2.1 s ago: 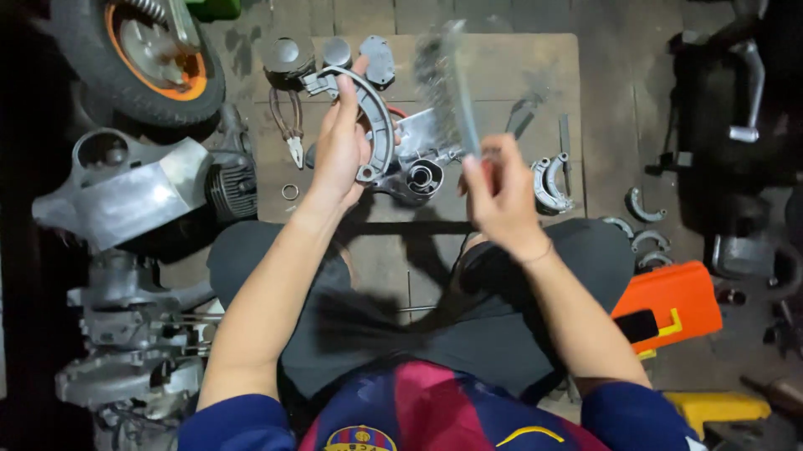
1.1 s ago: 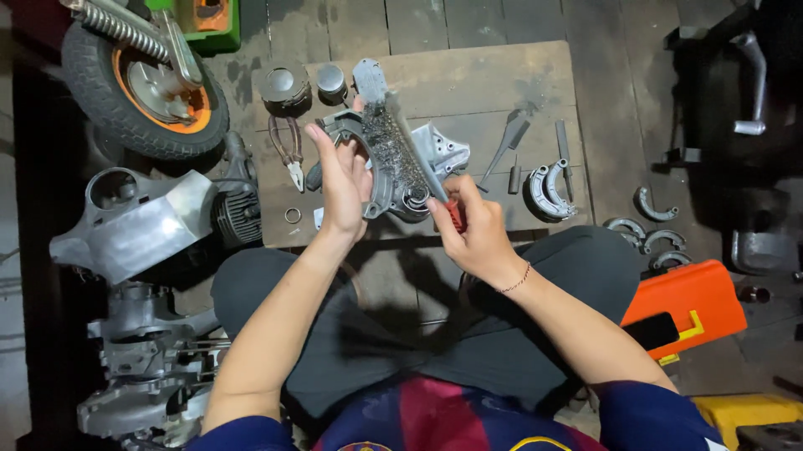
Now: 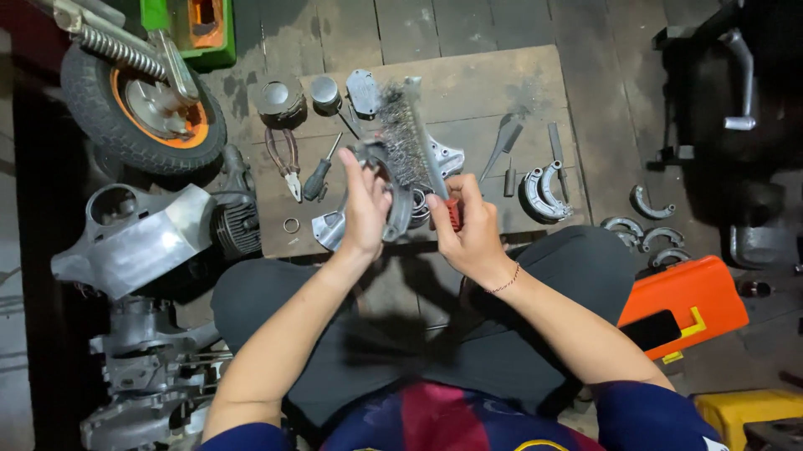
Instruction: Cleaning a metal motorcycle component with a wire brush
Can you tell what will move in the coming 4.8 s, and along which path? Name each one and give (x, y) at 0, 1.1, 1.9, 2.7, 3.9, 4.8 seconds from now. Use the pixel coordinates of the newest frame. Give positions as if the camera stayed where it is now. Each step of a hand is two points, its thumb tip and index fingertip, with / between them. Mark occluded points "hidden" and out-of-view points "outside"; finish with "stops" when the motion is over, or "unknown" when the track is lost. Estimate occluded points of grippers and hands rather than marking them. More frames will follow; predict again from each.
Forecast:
curved metal brake shoe: (394, 182) (376, 172) (382, 170) (375, 166) (379, 167) (383, 173)
wire brush with red handle: (420, 148) (407, 158) (418, 151) (407, 158) (406, 158) (418, 149)
left hand: (337, 145)/(376, 144) (317, 144)/(351, 138) (312, 134)/(370, 128) (316, 137)/(353, 118) (334, 145)/(351, 134) (328, 152)/(374, 127)

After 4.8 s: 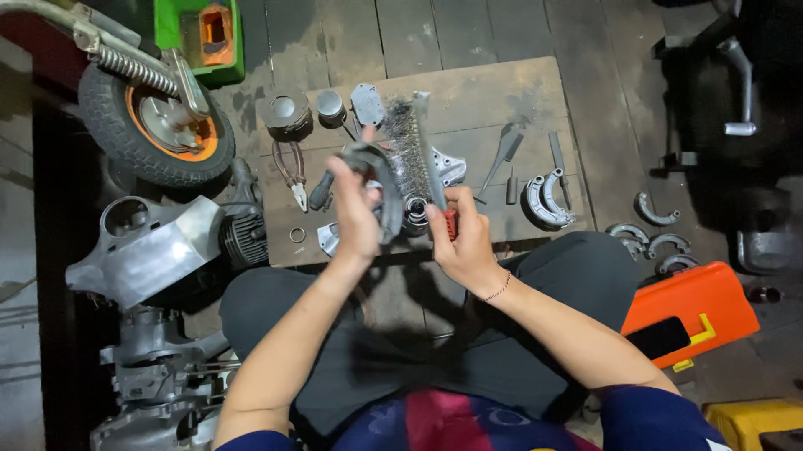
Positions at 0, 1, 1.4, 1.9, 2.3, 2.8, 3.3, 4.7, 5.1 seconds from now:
curved metal brake shoe: (385, 182) (408, 198) (398, 184) (372, 176) (389, 181) (406, 196) (385, 182) (391, 182) (406, 197)
wire brush with red handle: (419, 158) (425, 157) (431, 155) (402, 178) (419, 164) (434, 150) (409, 170) (422, 157) (428, 153)
left hand: (332, 162)/(376, 138) (366, 165)/(391, 149) (345, 161)/(387, 144) (333, 145)/(366, 138) (341, 155)/(376, 136) (368, 156)/(406, 161) (350, 154)/(394, 154) (346, 161)/(384, 146) (362, 165)/(396, 170)
right hand: (434, 209)/(439, 207) (435, 208)/(439, 204) (439, 207)/(443, 204) (418, 223)/(423, 219) (431, 213)/(434, 209) (439, 204)/(442, 200) (424, 216)/(429, 212) (438, 205)/(443, 204) (442, 202)/(444, 198)

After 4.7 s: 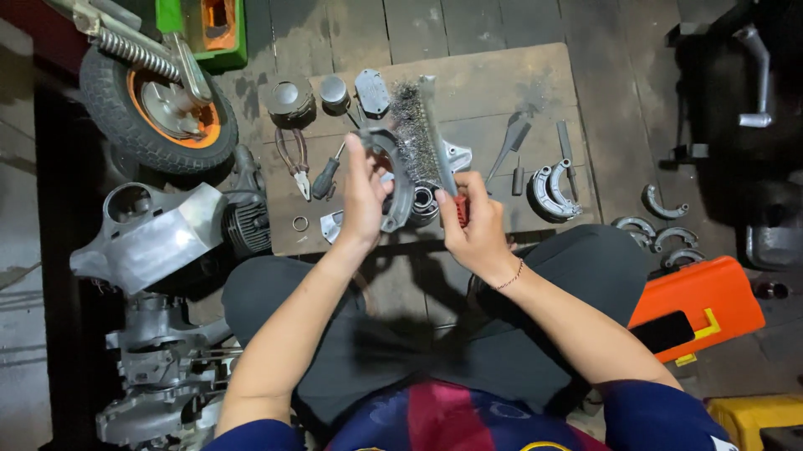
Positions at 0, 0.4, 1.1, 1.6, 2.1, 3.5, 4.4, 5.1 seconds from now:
curved metal brake shoe: (395, 169) (411, 185) (419, 188) (392, 168) (431, 197) (430, 197) (406, 182) (397, 177)
wire brush with red handle: (428, 144) (434, 140) (444, 136) (418, 152) (449, 127) (452, 129) (431, 144) (422, 150)
left hand: (350, 147)/(389, 133) (365, 151)/(401, 157) (389, 146)/(425, 170) (350, 128)/(396, 133) (401, 163)/(433, 177) (394, 169)/(422, 177) (365, 157)/(401, 174) (366, 134)/(410, 148)

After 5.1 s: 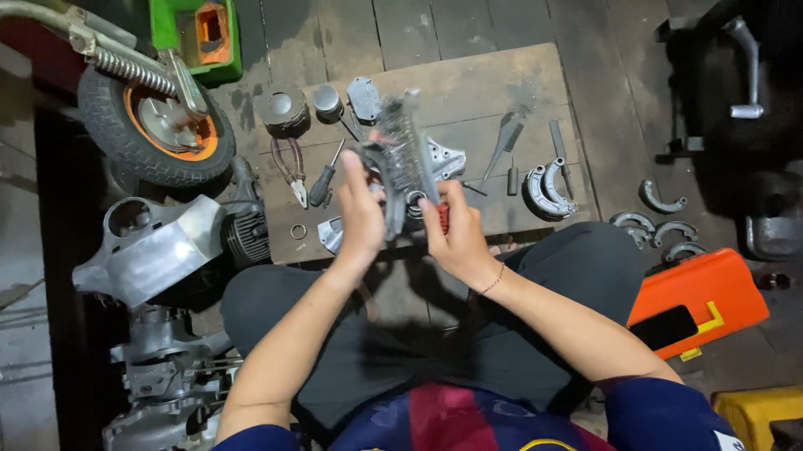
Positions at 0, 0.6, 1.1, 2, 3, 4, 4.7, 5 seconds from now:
curved metal brake shoe: (386, 183) (390, 184) (408, 194) (380, 179) (369, 172) (363, 170) (389, 175) (396, 188)
wire brush with red handle: (412, 155) (413, 154) (431, 140) (404, 162) (396, 170) (388, 175) (438, 146) (422, 152)
left hand: (353, 142)/(400, 154) (359, 148)/(403, 162) (375, 167)/(408, 180) (342, 143)/(389, 143) (334, 145)/(376, 161) (331, 131)/(372, 147) (333, 153)/(375, 131) (354, 163)/(381, 132)
right hand: (425, 203)/(430, 199) (428, 203)/(430, 198) (438, 194)/(440, 189) (422, 207)/(427, 204) (413, 219)/(414, 215) (408, 222)/(410, 215) (441, 200)/(439, 197) (434, 202)/(437, 199)

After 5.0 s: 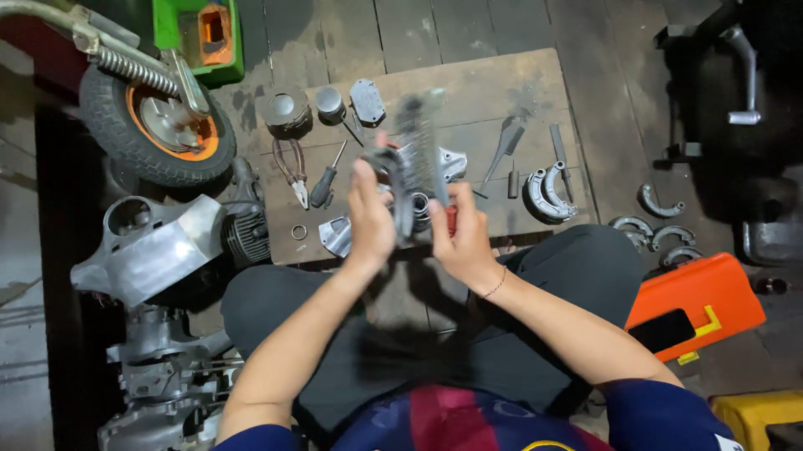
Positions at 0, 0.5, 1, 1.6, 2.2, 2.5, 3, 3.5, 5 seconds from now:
curved metal brake shoe: (400, 188) (405, 191) (377, 171) (382, 172) (399, 182) (396, 177) (377, 174) (403, 188) (377, 164)
wire brush with red handle: (425, 153) (431, 144) (404, 169) (407, 167) (413, 157) (441, 136) (403, 164) (419, 150) (415, 156)
left hand: (360, 163)/(386, 133) (366, 168)/(385, 136) (336, 146)/(382, 141) (342, 145)/(383, 147) (357, 139)/(387, 133) (347, 140)/(388, 145) (334, 141)/(374, 138) (368, 153)/(386, 143) (325, 137)/(366, 126)
right hand: (437, 203)/(440, 201) (434, 196)/(437, 192) (419, 217)/(421, 213) (421, 215)/(423, 210) (424, 208)/(426, 202) (444, 191)/(442, 189) (420, 212)/(420, 209) (429, 204)/(431, 203) (427, 210)/(427, 204)

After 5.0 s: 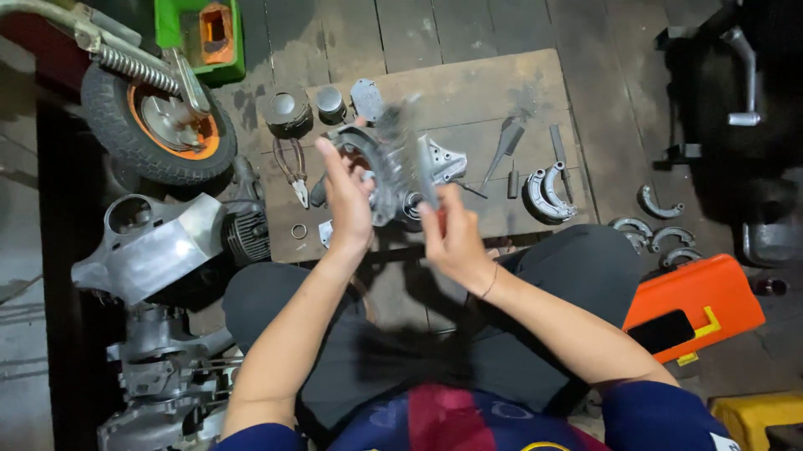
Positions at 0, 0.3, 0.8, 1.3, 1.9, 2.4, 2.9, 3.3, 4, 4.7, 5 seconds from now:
curved metal brake shoe: (376, 163) (391, 177) (402, 182) (394, 179) (428, 199) (459, 240) (392, 158) (379, 148) (357, 150) stops
wire brush with red handle: (414, 155) (416, 152) (421, 139) (457, 125) (504, 93) (442, 137) (511, 87) (424, 145) (387, 171) (389, 171) (390, 176)
left hand: (324, 135)/(365, 125) (355, 150)/(389, 131) (362, 131)/(406, 153) (359, 141)/(397, 155) (381, 150)/(390, 143) (449, 258)/(451, 248) (389, 151)/(410, 162) (356, 143)/(386, 136) (332, 123)/(335, 120) (342, 138)/(352, 122) (344, 132)/(342, 119)
right hand: (426, 209)/(426, 203) (427, 204)/(427, 197) (429, 191)/(431, 185) (452, 181)/(450, 175) (465, 171)/(496, 150) (453, 212)/(464, 178) (513, 145)/(505, 143) (445, 194)/(448, 194) (417, 211)/(418, 210) (419, 210)/(421, 209) (416, 217)/(418, 213)

